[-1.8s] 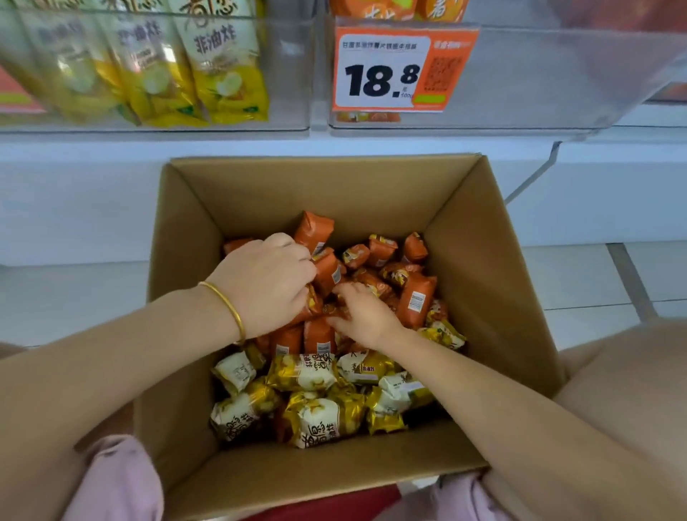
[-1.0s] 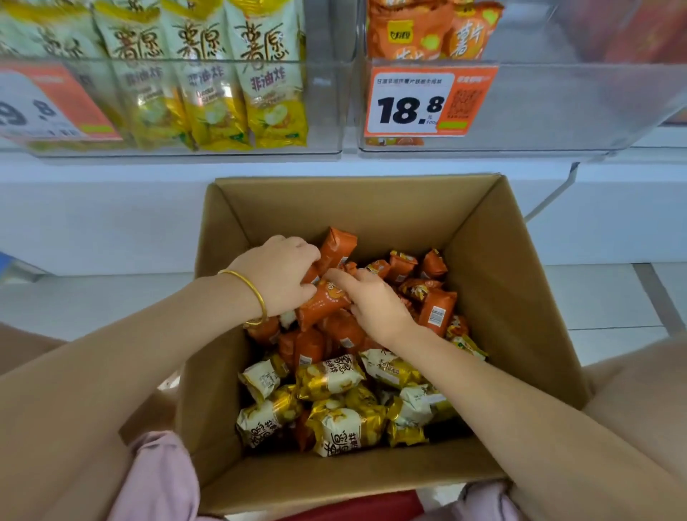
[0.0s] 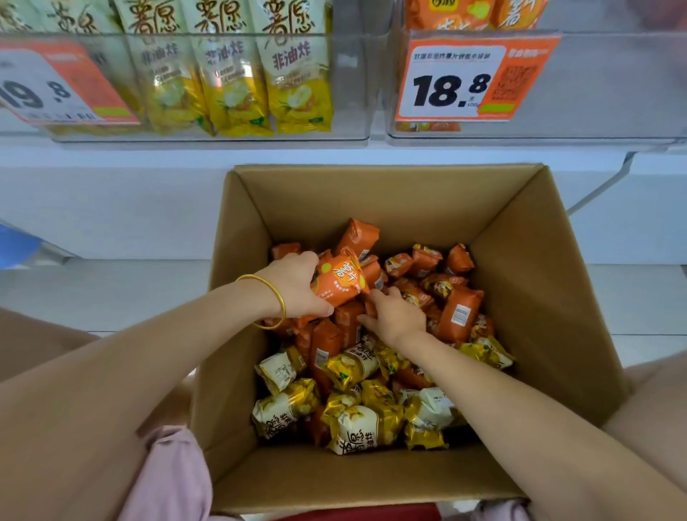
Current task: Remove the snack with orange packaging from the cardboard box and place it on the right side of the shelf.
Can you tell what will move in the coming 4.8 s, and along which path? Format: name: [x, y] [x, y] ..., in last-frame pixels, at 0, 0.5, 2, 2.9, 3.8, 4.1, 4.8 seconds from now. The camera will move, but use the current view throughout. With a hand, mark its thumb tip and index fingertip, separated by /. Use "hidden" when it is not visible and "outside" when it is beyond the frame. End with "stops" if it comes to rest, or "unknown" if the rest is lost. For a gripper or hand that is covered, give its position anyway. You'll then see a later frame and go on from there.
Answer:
orange snack packet: [338, 278] [351, 237] [417, 175] outside outside outside outside
orange snack packet: [372, 304] [396, 279] [487, 234] [618, 32] [584, 5] outside outside
left hand: [337, 311]/[322, 265] [355, 271]/[331, 230] [444, 224]/[412, 150] outside [556, 11]/[537, 21] outside outside
right hand: [358, 314]/[367, 295] [395, 291]/[409, 246] [492, 247]/[473, 149] [605, 11]/outside outside outside outside

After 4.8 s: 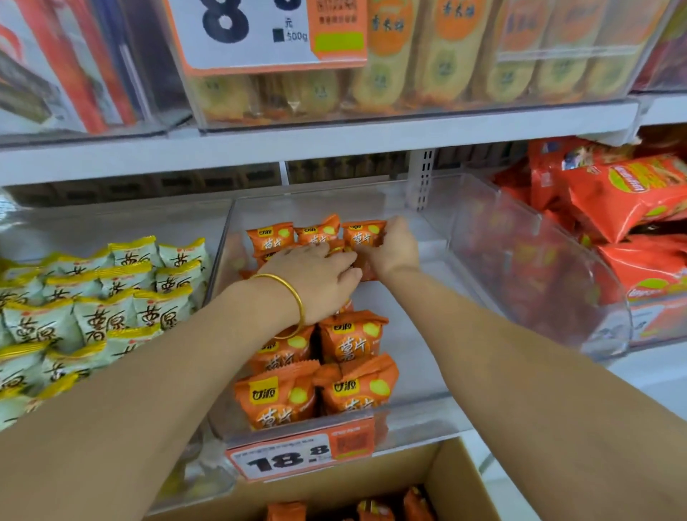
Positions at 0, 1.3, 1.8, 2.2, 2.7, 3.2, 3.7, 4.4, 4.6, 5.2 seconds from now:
orange snack packet: [286, 512] [286, 512] [286, 512] outside outside outside outside outside outside outside
left hand: [357, 265]/[352, 248] outside outside outside outside outside outside outside outside outside
right hand: [354, 242]/[379, 232] outside outside/[266, 507] outside outside outside outside outside outside unknown

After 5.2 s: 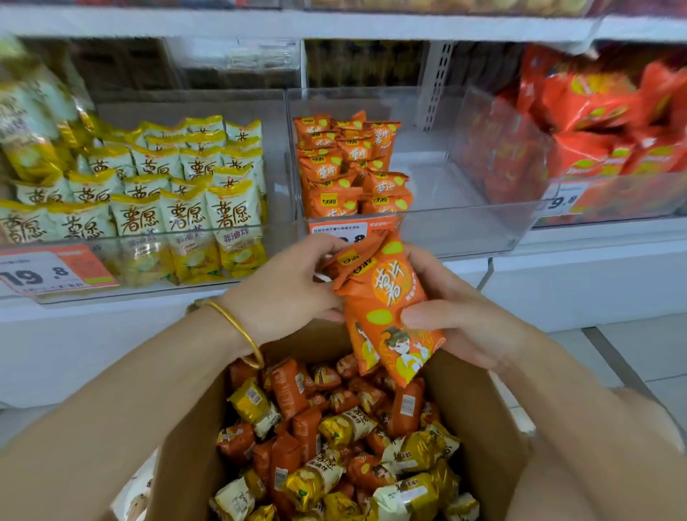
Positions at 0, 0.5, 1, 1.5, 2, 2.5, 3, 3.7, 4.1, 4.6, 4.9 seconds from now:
orange snack packet: [363, 301] [424, 152] [391, 147] stops
orange snack packet: [393, 309] [428, 154] [394, 154] stops
orange snack packet: hidden hidden hidden hidden hidden [371, 351] [370, 349] [369, 345] [327, 348] [319, 337] [316, 332]
orange snack packet: [406, 407] [406, 407] [406, 407] [406, 407] [406, 407] [406, 407] [374, 388] [371, 369] [367, 381] [377, 343] [366, 338]
left hand: [357, 298]/[371, 257] [408, 170]/[411, 165] [395, 167]/[397, 151] [379, 174]/[370, 148] [378, 182]/[388, 171] [281, 378]/[285, 372] [312, 404]/[315, 390] [312, 384]/[319, 363] [343, 395]/[331, 309] [329, 324]/[343, 322] [315, 311]/[333, 316]
right hand: [402, 333]/[364, 266] [409, 152]/[422, 139] [385, 175]/[392, 136] [379, 178]/[390, 148] [436, 160]/[439, 119] [388, 383]/[400, 359] [363, 391]/[361, 353] [371, 389]/[361, 343] [344, 395]/[328, 319] [360, 297]/[350, 300] [371, 295]/[356, 297]

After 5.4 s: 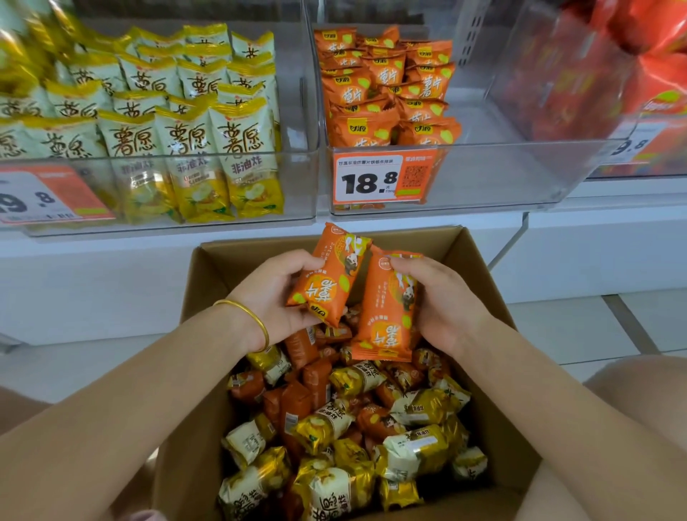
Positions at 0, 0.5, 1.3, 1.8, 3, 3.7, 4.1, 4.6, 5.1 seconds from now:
orange snack packet: [331, 274] [322, 295] [375, 322] [545, 104] [459, 106] [445, 118] [459, 106] stops
orange snack packet: [388, 305] [372, 272] [406, 336] [531, 115] [465, 115] [452, 126] [463, 123] stops
orange snack packet: hidden hidden hidden [300, 336] [300, 336] [300, 336] [300, 336] [300, 336] [285, 329]
left hand: [332, 265]/[339, 267] [337, 259]/[340, 258] [387, 356]/[393, 292] [576, 27]/[515, 19] [401, 95]/[413, 91] [405, 104]/[415, 94] [402, 80]/[443, 55] [253, 311]/[264, 303] [234, 315]/[245, 307]
right hand: [383, 259]/[374, 261] [405, 239]/[399, 235] [399, 370]/[351, 251] [547, 128]/[517, 38] [452, 153]/[468, 92] [441, 148]/[457, 98] [481, 118]/[511, 75] [316, 352]/[311, 323] [295, 338]/[297, 319]

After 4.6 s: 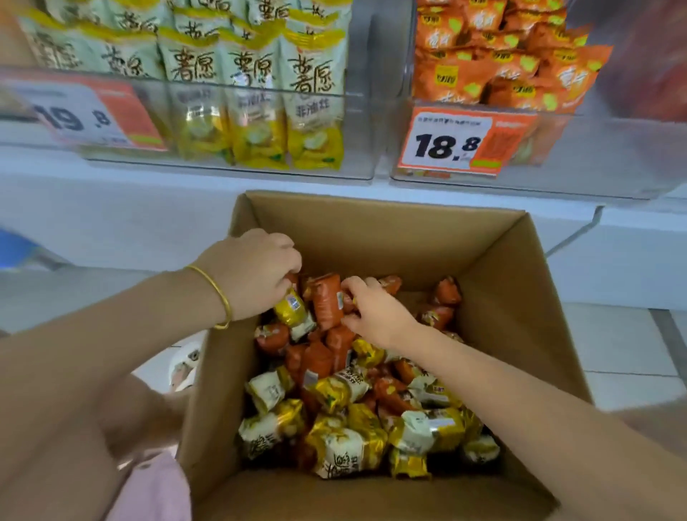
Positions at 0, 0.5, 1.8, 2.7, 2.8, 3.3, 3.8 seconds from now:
orange snack packet: [327, 301] [314, 290] [325, 265] [375, 280] [384, 262] outside outside
orange snack packet: hidden [330, 292] [382, 326] [486, 262] [472, 266] outside outside
left hand: [294, 268]/[304, 262] [274, 270]/[284, 263] [341, 233]/[338, 244] [396, 291]/[383, 235] [417, 277]/[399, 219] outside [613, 63]/[610, 21]
right hand: [345, 319]/[344, 288] [323, 300]/[326, 282] [388, 332]/[349, 252] [507, 281]/[518, 240] [475, 301]/[494, 266] outside outside

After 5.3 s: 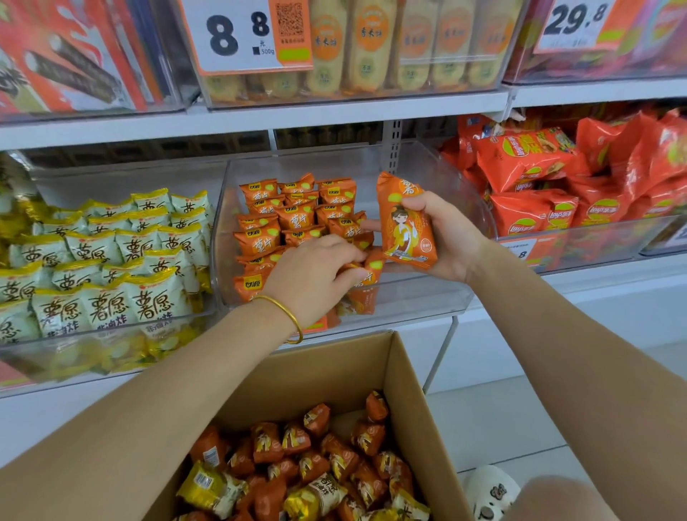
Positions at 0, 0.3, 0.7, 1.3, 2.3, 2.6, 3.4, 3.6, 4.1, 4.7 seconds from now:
orange snack packet: [401, 218] [400, 223] [391, 219] [382, 225] [373, 193] [362, 190] [359, 193] [359, 193] hidden hidden
orange snack packet: [408, 222] [407, 227] [395, 223] [387, 229] [376, 198] [364, 194] [359, 201] [359, 201] hidden hidden
pair of orange snack packets: hidden hidden hidden hidden hidden hidden hidden [296, 435] [304, 427] [308, 427]
left hand: [365, 267]/[363, 254] [358, 273]/[363, 262] [350, 235]/[349, 233] [350, 244]/[349, 211] [361, 201]/[351, 180] [360, 204]/[347, 186] [249, 449]/[278, 431] [216, 461]/[238, 427] [224, 485]/[243, 450] [239, 455]/[241, 435]
right hand: [397, 207]/[373, 214] [391, 211]/[372, 216] [382, 205]/[368, 213] [373, 210]/[356, 221] [362, 202]/[381, 185] [359, 205]/[370, 192] [308, 399]/[293, 385] [300, 430]/[294, 414] [291, 453]/[297, 419] [296, 454]/[311, 421]

